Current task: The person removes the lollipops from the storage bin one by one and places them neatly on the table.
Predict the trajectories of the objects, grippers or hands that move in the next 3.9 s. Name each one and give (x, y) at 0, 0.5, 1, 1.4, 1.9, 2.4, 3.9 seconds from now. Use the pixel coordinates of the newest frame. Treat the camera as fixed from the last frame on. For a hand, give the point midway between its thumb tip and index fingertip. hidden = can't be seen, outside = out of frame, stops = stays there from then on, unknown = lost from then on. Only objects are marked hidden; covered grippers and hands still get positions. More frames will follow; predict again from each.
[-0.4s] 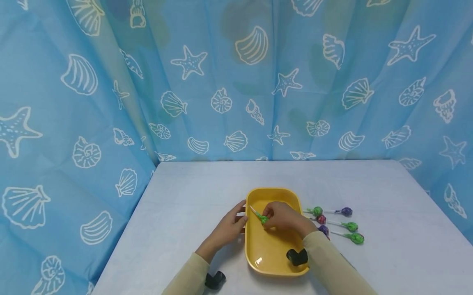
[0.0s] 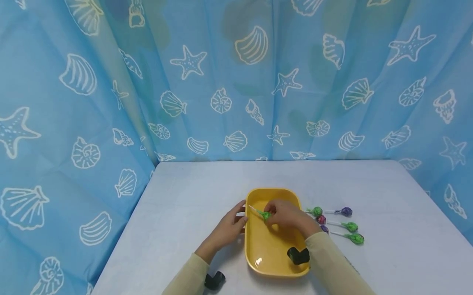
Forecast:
green lollipop: (265, 215) (271, 211) (283, 210) (295, 215) (313, 220) (330, 226) (355, 247)
right hand: (269, 216) (275, 211) (286, 210) (297, 214) (312, 219) (329, 224) (354, 245)

